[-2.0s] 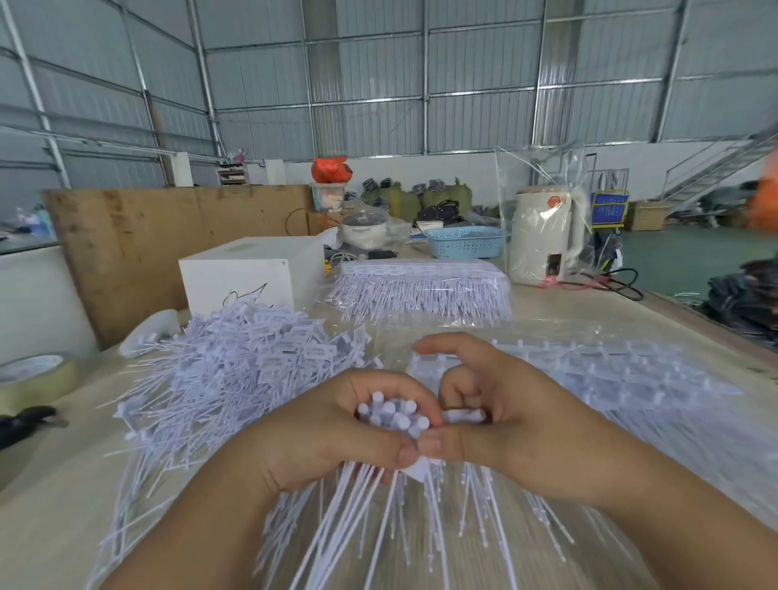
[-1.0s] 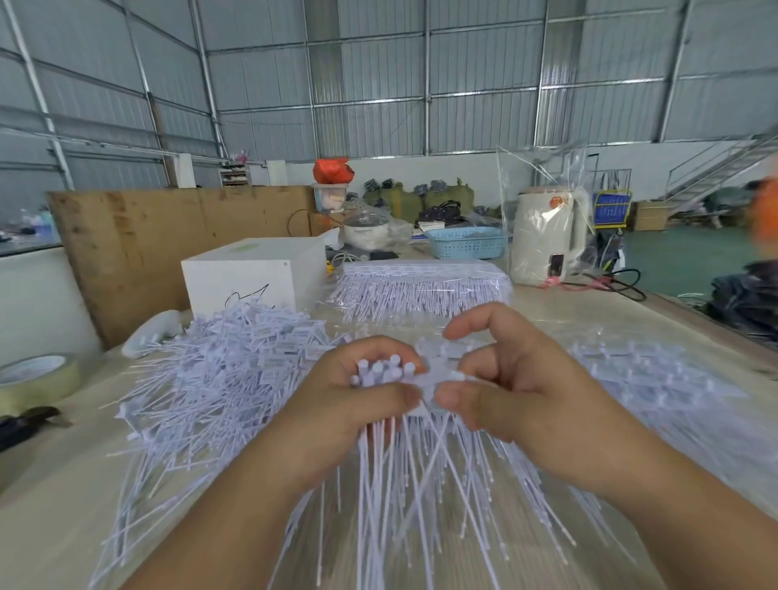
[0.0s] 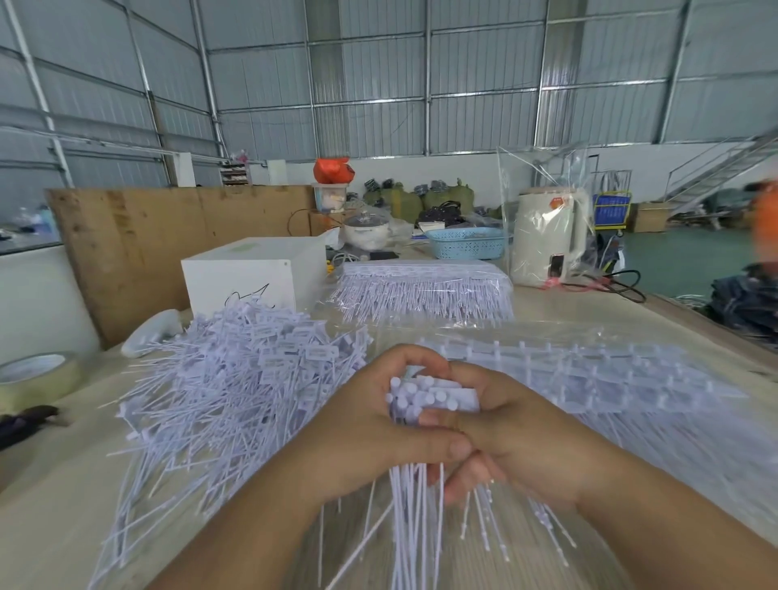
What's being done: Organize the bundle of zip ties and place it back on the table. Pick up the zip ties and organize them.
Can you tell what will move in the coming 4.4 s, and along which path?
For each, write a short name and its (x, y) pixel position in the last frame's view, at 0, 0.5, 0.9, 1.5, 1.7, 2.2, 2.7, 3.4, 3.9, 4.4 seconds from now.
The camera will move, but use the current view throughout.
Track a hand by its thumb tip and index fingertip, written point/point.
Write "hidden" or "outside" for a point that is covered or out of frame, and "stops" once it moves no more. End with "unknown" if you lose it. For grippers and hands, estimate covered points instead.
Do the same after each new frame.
bundle of white zip ties: (423, 408) (429, 412) (427, 413) (479, 378) (474, 375) (308, 337) (326, 346) hidden hidden hidden
bundle of white zip ties: hidden hidden hidden hidden hidden (435, 401) (435, 401) (458, 429) (457, 416) (433, 383)
left hand: (457, 456)/(453, 375) (403, 346)/(413, 332) (392, 336)/(418, 343) (504, 450)/(471, 358) (485, 434)/(502, 387) (296, 355)/(285, 321) (339, 346)/(305, 338) (472, 463)/(448, 391) unknown
right hand: (415, 423)/(395, 383) (389, 435)/(386, 373) (390, 455)/(390, 390) (466, 368)/(479, 328) (475, 355)/(487, 324) (413, 451)/(417, 453) (442, 424)/(437, 398) (476, 409)/(441, 396) (456, 387)/(450, 387) (450, 379)/(448, 369)

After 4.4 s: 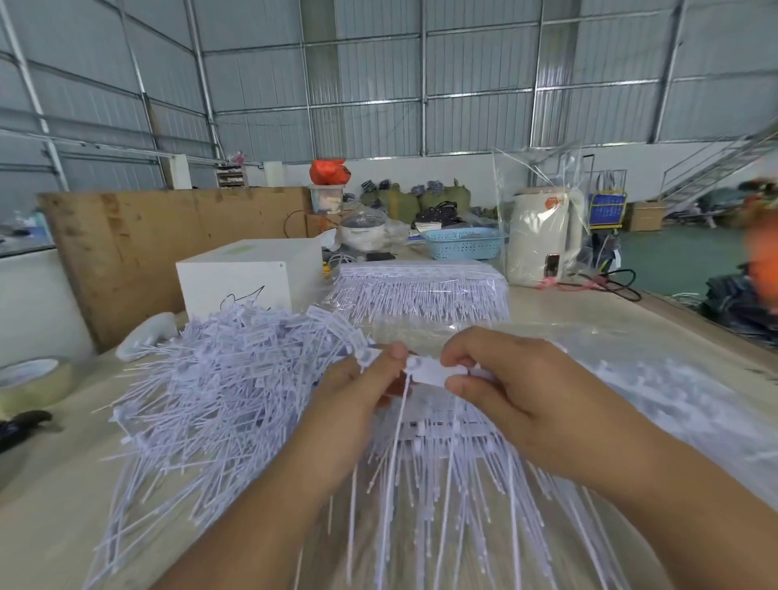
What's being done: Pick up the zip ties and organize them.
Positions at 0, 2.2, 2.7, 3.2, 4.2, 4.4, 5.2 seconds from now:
bundle of white zip ties: (425, 383) (360, 372) (333, 356) (363, 359) (411, 400) (406, 402) (404, 382)
right hand: (443, 379)/(441, 369) (431, 360)/(424, 367) (453, 364)/(447, 362) (446, 347)/(481, 391) (453, 359)/(458, 407) (442, 369)/(456, 420) (445, 353)/(475, 402)

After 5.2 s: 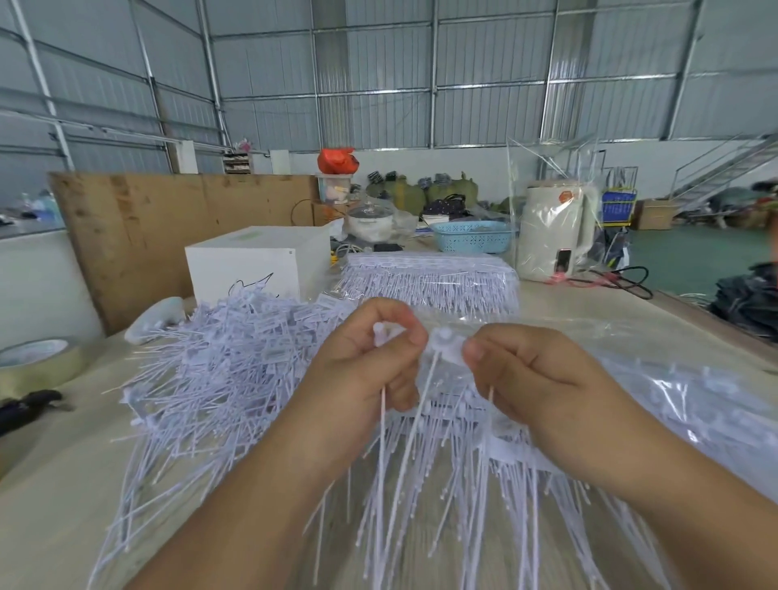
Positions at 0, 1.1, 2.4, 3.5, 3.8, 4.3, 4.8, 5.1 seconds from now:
bundle of white zip ties: (432, 371) (418, 384) (410, 400) (414, 410) (409, 392) (407, 361) (423, 402) (417, 396)
left hand: (423, 337)/(417, 344) (454, 391)/(421, 379) (445, 428)/(407, 414) (477, 454)/(479, 427) (443, 403)/(415, 397) (435, 361)/(418, 344) (441, 435)/(482, 400) (462, 413)/(457, 408)
right hand: (468, 344)/(498, 395) (449, 371)/(448, 388) (436, 396)/(474, 419) (431, 406)/(419, 386) (440, 397)/(451, 413) (449, 368)/(446, 356) (444, 398)/(459, 412) (441, 404)/(483, 427)

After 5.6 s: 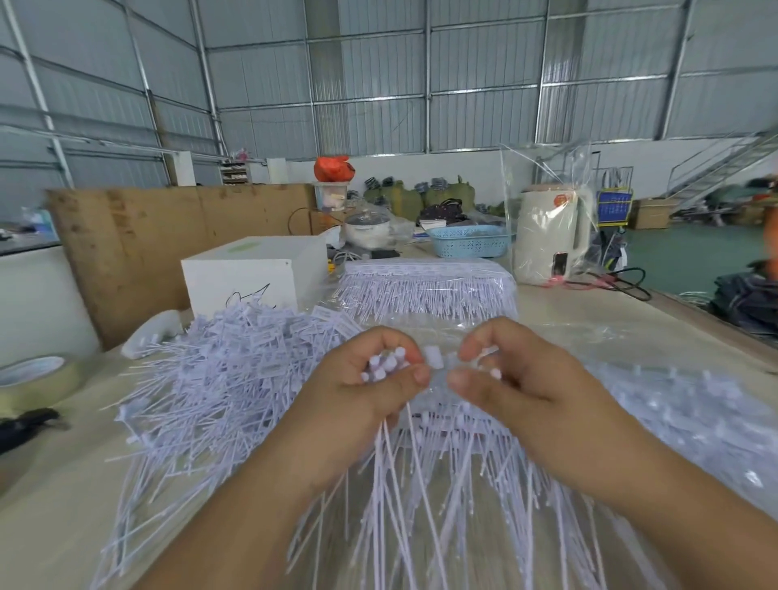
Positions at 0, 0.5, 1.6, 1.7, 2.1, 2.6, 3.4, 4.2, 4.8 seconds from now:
bundle of white zip ties: (395, 380) (430, 423) (401, 415) (405, 415) (399, 384) (413, 398) (405, 408) (408, 424) (405, 398)
left hand: (447, 375)/(426, 375) (475, 422)/(484, 427) (429, 431)/(423, 424) (441, 454)/(428, 434) (442, 388)/(416, 381) (440, 417)/(450, 391) (418, 433)/(427, 418) (440, 450)/(458, 422) (435, 413)/(443, 392)
right hand: (457, 376)/(463, 370) (407, 499)/(437, 298) (435, 429)/(472, 436) (436, 434)/(482, 438) (457, 354)/(499, 397) (446, 391)/(429, 326) (439, 408)/(493, 434) (428, 444)/(431, 414) (438, 387)/(466, 417)

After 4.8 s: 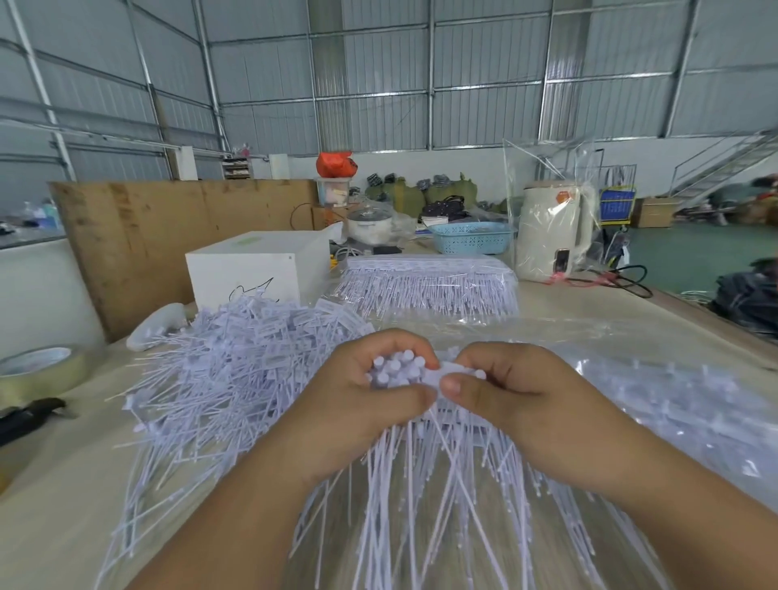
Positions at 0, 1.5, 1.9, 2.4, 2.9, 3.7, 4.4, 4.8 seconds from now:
bundle of white zip ties: (407, 387) (421, 402) (422, 397) (399, 376) (401, 379) (410, 390) (428, 391) (427, 383)
left hand: (436, 402)/(445, 381) (454, 417)/(466, 390) (470, 412)/(458, 387) (432, 370)/(416, 359) (417, 346)/(398, 342) (436, 374)/(434, 355) (458, 343)/(453, 334) (458, 379)/(448, 331)
right hand: (440, 376)/(467, 406) (422, 469)/(437, 298) (445, 392)/(440, 301) (442, 374)/(472, 408) (433, 351)/(437, 385) (442, 364)/(424, 392) (432, 355)/(418, 369) (442, 349)/(426, 360)

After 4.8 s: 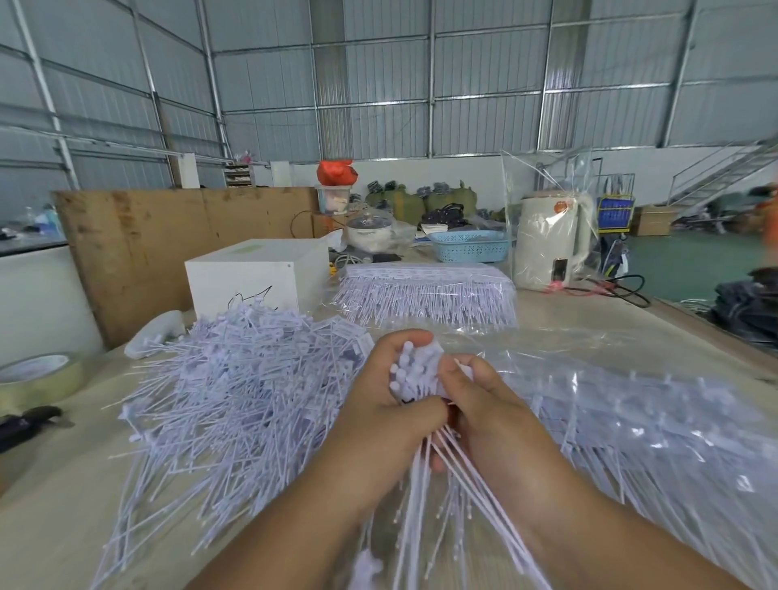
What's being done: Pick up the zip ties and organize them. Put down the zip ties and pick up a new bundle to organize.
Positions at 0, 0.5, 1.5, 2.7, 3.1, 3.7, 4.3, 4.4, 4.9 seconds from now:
bundle of white zip ties: (422, 395) (396, 387) (395, 385) (367, 368) hidden hidden hidden hidden hidden
strip of white zip ties: hidden hidden hidden (430, 404) (446, 414) (453, 416) (485, 440) (489, 452) (488, 371)
clear plastic bag of zip ties: (614, 405) (614, 405) (614, 405) (614, 405) (614, 405) (604, 406) (619, 400) (616, 400) (643, 401)
left hand: (452, 392)/(442, 343) (412, 375)/(401, 319) (410, 366)/(380, 311) (373, 363)/(351, 313) (442, 423)/(441, 387) (452, 429)/(431, 430) (477, 447)/(456, 453) (486, 462)/(464, 464) (330, 315)/(441, 351)
right hand: (437, 361)/(421, 371) (382, 466)/(372, 427) (388, 457)/(375, 454) (445, 414)/(459, 446) (475, 408)/(472, 410) (486, 422)/(488, 415) (474, 386)/(488, 346) (480, 393)/(488, 343) (469, 354)/(477, 349)

